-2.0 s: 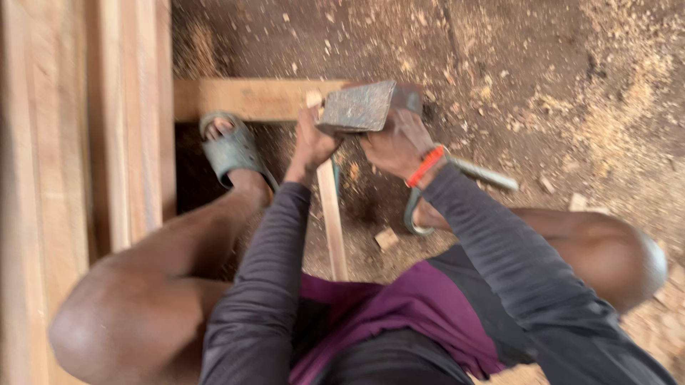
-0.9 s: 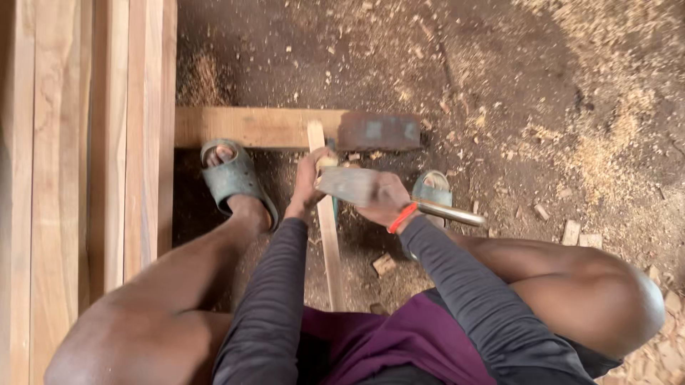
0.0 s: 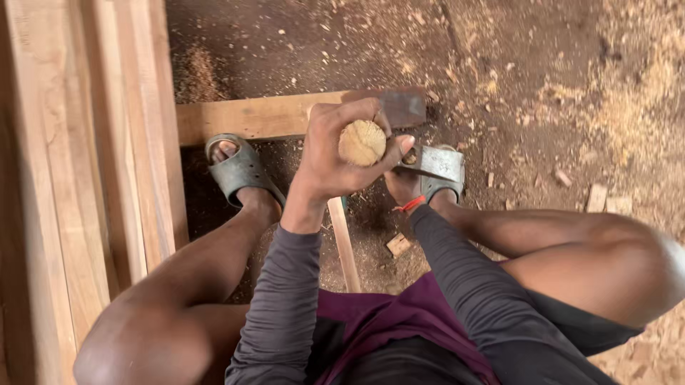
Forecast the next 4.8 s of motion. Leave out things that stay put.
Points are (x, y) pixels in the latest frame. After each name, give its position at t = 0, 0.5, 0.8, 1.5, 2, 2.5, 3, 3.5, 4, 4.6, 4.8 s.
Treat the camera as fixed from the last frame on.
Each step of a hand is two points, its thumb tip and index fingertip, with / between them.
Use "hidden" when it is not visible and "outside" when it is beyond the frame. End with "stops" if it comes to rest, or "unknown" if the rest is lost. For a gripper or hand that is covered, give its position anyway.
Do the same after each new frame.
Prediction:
metal adze hammer with wooden handle: (430, 163) (425, 165) (432, 162) (431, 152) (430, 152) (429, 156) (421, 164) (419, 170) (424, 174) (420, 165) (420, 163)
chisel with bright green handle: (362, 142) (359, 141) (360, 132) (355, 118) (348, 113) (350, 113) (354, 112) (359, 117) (328, 93) (320, 95) (317, 95)
left hand: (401, 145)/(382, 137) (397, 149)/(387, 129) (393, 149)/(374, 106) (389, 120)/(375, 113) (385, 121)/(366, 111) (386, 115)/(366, 117) (390, 115)/(371, 115) (394, 123)/(376, 118) (356, 107)/(313, 88) (357, 97)/(339, 90) (355, 99)/(336, 90)
right hand: (382, 165)/(392, 150) (383, 155)/(386, 145) (387, 167)/(390, 161) (383, 148)/(385, 144) (381, 146)/(383, 145) (379, 149)/(383, 148) (370, 157)/(374, 157) (369, 162)/(369, 160) (369, 173)/(371, 169) (366, 157)/(370, 155) (366, 157)/(370, 156)

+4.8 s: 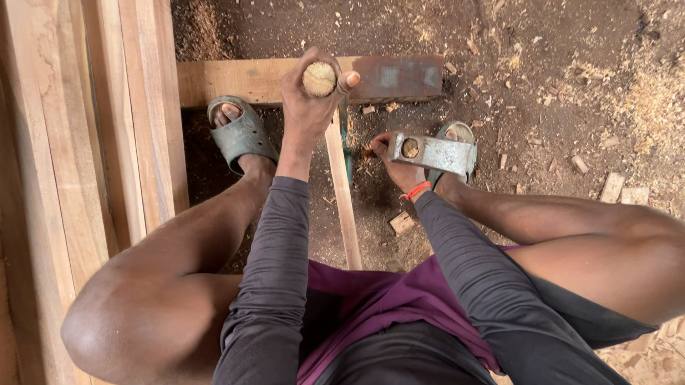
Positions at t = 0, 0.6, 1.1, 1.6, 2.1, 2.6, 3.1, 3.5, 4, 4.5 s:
metal adze hammer with wooden handle: (428, 152) (428, 153) (430, 156) (430, 154) (430, 156) (446, 109) (343, 47) outside (356, 19) (356, 33)
chisel with bright green handle: (319, 79) (308, 69) (300, 60) (342, 28) (322, 61) (317, 43) (317, 48) (317, 51) (319, 62) (323, 63)
left hand: (359, 83)/(339, 74) (344, 66)/(319, 59) (335, 50)/(318, 57) (371, 23)/(358, 8) (334, 8)/(332, 14) (341, 19)/(332, 23) (336, 56)/(308, 29) (346, 54)/(334, 56) (353, 56)/(340, 31) (353, 58)/(350, 49)
right hand: (372, 146)/(376, 144) (372, 145)/(378, 144) (373, 146)/(378, 145) (373, 147)/(377, 145) (374, 148)/(376, 146) (377, 110)/(383, 99) (378, 63)/(368, 51) (360, 26)/(373, 13) (359, 70)/(365, 46) (375, 69)/(377, 61)

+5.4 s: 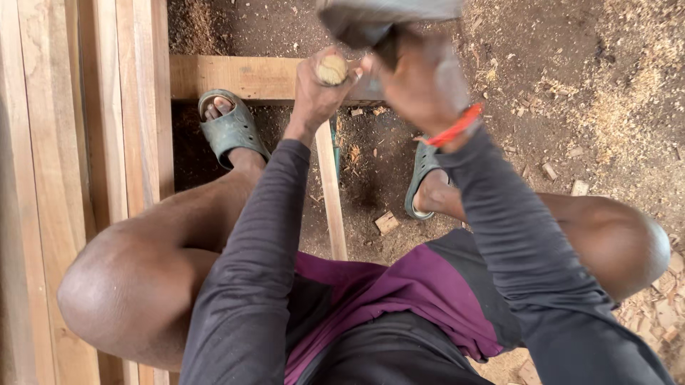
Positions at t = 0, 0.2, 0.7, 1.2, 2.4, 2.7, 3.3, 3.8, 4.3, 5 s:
metal adze hammer with wooden handle: (385, 19) (436, 25) (401, 94) (417, 165) (432, 95) (386, 77) (399, 48) (401, 34) (386, 38) (383, 48)
chisel with bright green handle: (331, 71) (330, 74) (322, 86) (313, 60) (325, 80) (319, 84) (327, 85) (326, 79) (324, 88) (320, 81)
left hand: (356, 73)/(344, 73) (355, 79)/(344, 80) (352, 91)/(338, 80) (349, 49)/(333, 54) (355, 96)/(331, 62) (349, 99)/(325, 60) (351, 84)/(339, 57) (347, 89)/(334, 70) (347, 89)/(334, 79) (346, 87)/(333, 76)
right hand: (364, 58)/(383, 54) (378, 45)/(395, 50) (369, 122)/(384, 104) (369, 154)/(370, 148) (357, 127)/(376, 88) (340, 113)/(344, 72) (339, 87)/(349, 64) (343, 79)/(350, 58) (330, 73)/(347, 57) (328, 89)/(335, 67)

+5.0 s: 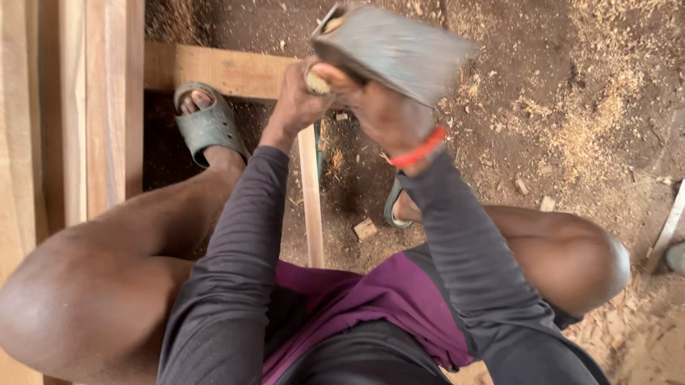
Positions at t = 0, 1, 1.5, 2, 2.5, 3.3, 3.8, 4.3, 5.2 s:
metal adze hammer with wooden handle: (387, 56) (377, 69) (390, 131) (414, 141) (425, 138) (424, 143) stops
chisel with bright green handle: (316, 81) (308, 86) (319, 93) (334, 82) (286, 132) (283, 147) stops
chisel with dark green handle: (319, 154) (319, 154) (319, 154) (319, 154) (319, 154) (323, 136) (341, 133) (300, 77) (303, 90)
left hand: (341, 89)/(329, 77) (342, 96)/(330, 81) (348, 99)/(331, 79) (334, 91)/(327, 73) (276, 162)/(285, 134) (338, 175)/(336, 169) (338, 157)/(354, 143) (307, 43)/(286, 32) (308, 72)/(297, 77)
right hand: (329, 91)/(336, 69) (324, 95)/(332, 69) (341, 149)/(355, 129) (374, 139)/(384, 120) (386, 130)/(395, 114) (384, 136)/(392, 122) (389, 134)/(397, 120) (383, 137)/(391, 121) (382, 137)/(389, 121)

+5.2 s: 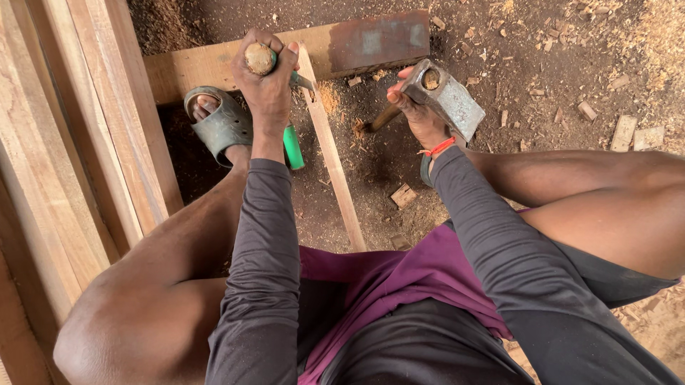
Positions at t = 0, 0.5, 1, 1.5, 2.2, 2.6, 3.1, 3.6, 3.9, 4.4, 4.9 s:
metal adze hammer with wooden handle: (440, 95) (438, 95) (440, 96) (437, 95) (416, 84) (333, 50) (328, 45) (327, 59) (335, 53) (413, 90) (424, 85)
chisel with dark green handle: (280, 71) (280, 69) (285, 76) (287, 63) (292, 58) hidden hidden hidden hidden (291, 66) (280, 57)
left hand: (294, 46)/(283, 55) (297, 45)/(286, 55) (300, 51)/(290, 61) (301, 40)/(290, 52) (314, 48)/(309, 50) (328, 68)/(284, 39) (331, 64)/(302, 43) (324, 67)/(303, 48) (328, 72)/(295, 44) (329, 60)/(318, 61) (334, 43)/(323, 41)
right hand: (394, 98)/(402, 77) (391, 97)/(401, 76) (392, 97)/(401, 74) (391, 99)/(398, 75) (354, 98)/(362, 68) (278, 91)/(319, 53) (281, 81)/(312, 32) (280, 96)/(292, 34) (290, 97)/(300, 39) (361, 95)/(373, 48) (381, 90)/(383, 56)

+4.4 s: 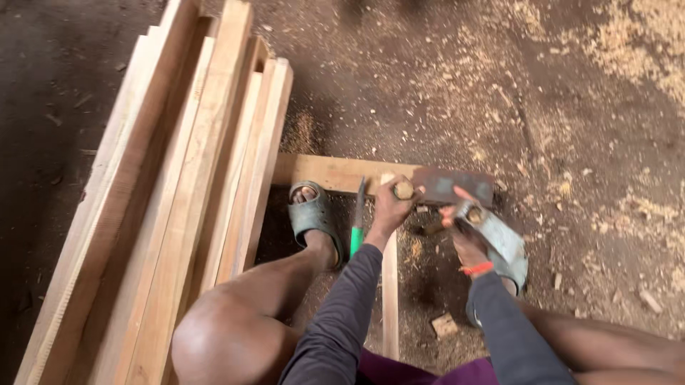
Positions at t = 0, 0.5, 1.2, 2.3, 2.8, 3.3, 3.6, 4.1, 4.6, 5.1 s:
metal adze hammer with wooden handle: (488, 231) (498, 229) (509, 234) (481, 212) (424, 187) (440, 160) (432, 199) (493, 226) (488, 231) (479, 216)
chisel with dark green handle: (404, 191) (409, 187) (387, 181) (396, 186) hidden hidden hidden (391, 184) (388, 182) (412, 192)
left hand: (423, 193)/(414, 191) (435, 185)/(427, 181) (405, 166)/(397, 176) (417, 185)/(407, 190) (413, 203)/(399, 187) (421, 182)/(409, 174) (416, 201)/(413, 191) (411, 174)/(404, 181) (406, 170)/(399, 178) (430, 192)/(420, 195)
right hand: (444, 223)/(460, 193) (461, 224)/(465, 200) (474, 228)/(478, 206) (429, 221)/(441, 194) (385, 209)/(413, 171) (393, 188)/(406, 175) (400, 225)/(406, 207) (449, 222)/(459, 203) (445, 227)/(454, 206) (427, 220)/(433, 192)

